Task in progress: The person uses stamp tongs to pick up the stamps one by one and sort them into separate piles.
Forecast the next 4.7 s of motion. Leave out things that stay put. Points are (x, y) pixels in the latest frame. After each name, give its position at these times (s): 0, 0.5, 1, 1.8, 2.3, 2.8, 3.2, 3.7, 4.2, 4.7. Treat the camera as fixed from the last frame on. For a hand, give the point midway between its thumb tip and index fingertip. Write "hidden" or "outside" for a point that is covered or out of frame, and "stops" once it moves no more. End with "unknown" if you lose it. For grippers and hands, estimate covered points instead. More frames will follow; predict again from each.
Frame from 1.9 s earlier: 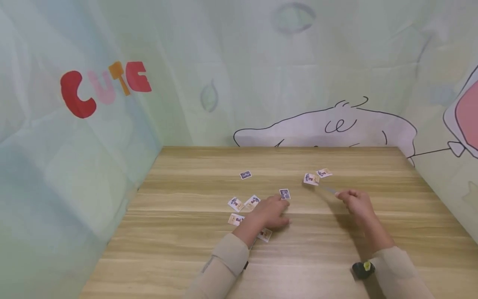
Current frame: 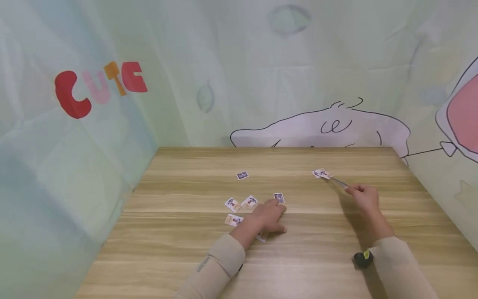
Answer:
metal stamp tongs: (341, 184) (341, 184) (341, 192) (316, 202) (304, 202) (297, 202) (298, 201) (299, 202) (295, 201) (295, 202)
right hand: (336, 188) (336, 191) (338, 196) (313, 205) (302, 204) (296, 203) (297, 202) (298, 202) (295, 202) (294, 201)

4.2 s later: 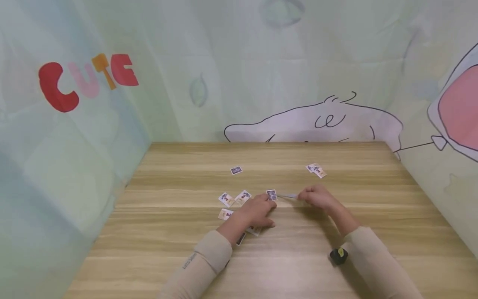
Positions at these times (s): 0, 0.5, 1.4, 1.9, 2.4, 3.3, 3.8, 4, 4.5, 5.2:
metal stamp tongs: (289, 196) (288, 197) (287, 197) (288, 195) (286, 191) (267, 183) (260, 177) (256, 176) (255, 175) (259, 169)
dark blue stamp: (271, 195) (270, 195) (269, 194) (269, 191) (268, 186) (250, 178) (245, 173) stops
left hand: (266, 214) (266, 215) (266, 213) (259, 213) (248, 214) (234, 209) stops
right hand: (289, 197) (288, 196) (287, 198) (287, 197) (285, 194) (265, 184) (258, 179) (256, 178) (252, 177) (256, 174)

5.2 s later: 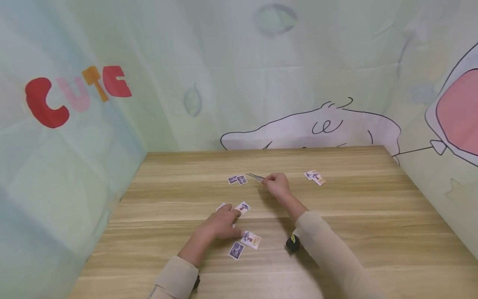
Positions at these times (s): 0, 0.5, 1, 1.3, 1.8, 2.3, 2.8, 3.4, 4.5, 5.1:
metal stamp tongs: (257, 177) (258, 182) (261, 193) (264, 197) (265, 203) (263, 206) (262, 206) (261, 207) (259, 204) (261, 202)
right hand: (253, 182) (257, 185) (261, 195) (263, 198) (265, 203) (263, 205) (262, 206) (261, 206) (258, 203) (258, 203)

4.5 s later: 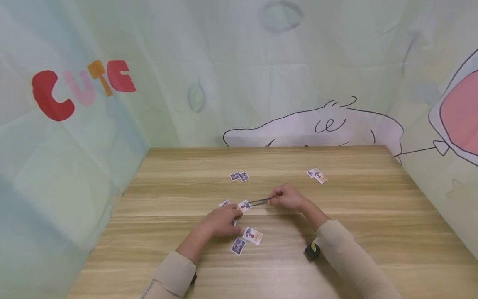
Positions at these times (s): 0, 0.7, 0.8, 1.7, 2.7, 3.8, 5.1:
metal stamp tongs: (261, 201) (263, 199) (264, 200) (263, 202) (261, 201) (265, 199) (297, 193)
white and orange stamp: (243, 207) (242, 207) (242, 206) (242, 207) (242, 207) (244, 205) (275, 192)
right hand: (260, 201) (260, 200) (263, 200) (261, 202) (259, 200) (263, 199) (294, 194)

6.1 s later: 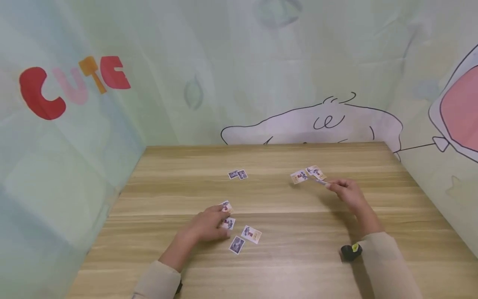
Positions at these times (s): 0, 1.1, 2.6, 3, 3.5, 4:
metal stamp tongs: (321, 182) (335, 178) (313, 186) (298, 193) (277, 200) (261, 205)
white and orange stamp: (300, 177) (316, 173) stops
right hand: (317, 185) (331, 182) (310, 189) (295, 196) (275, 203) (258, 206)

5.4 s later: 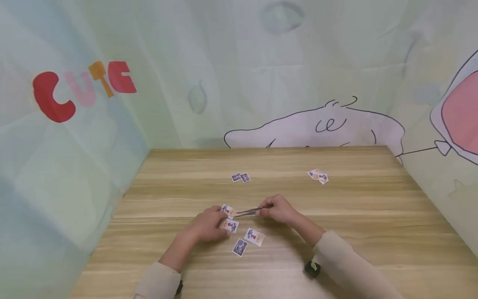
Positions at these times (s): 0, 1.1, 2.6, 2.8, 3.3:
metal stamp tongs: (251, 212) (247, 210) (276, 207) (280, 205) (297, 198)
white and orange stamp: (228, 212) (229, 210) (257, 201) (260, 199) (278, 190)
left hand: (220, 223) (221, 223) (223, 235) stops
right hand: (248, 212) (245, 210) (275, 208) (279, 207) (296, 202)

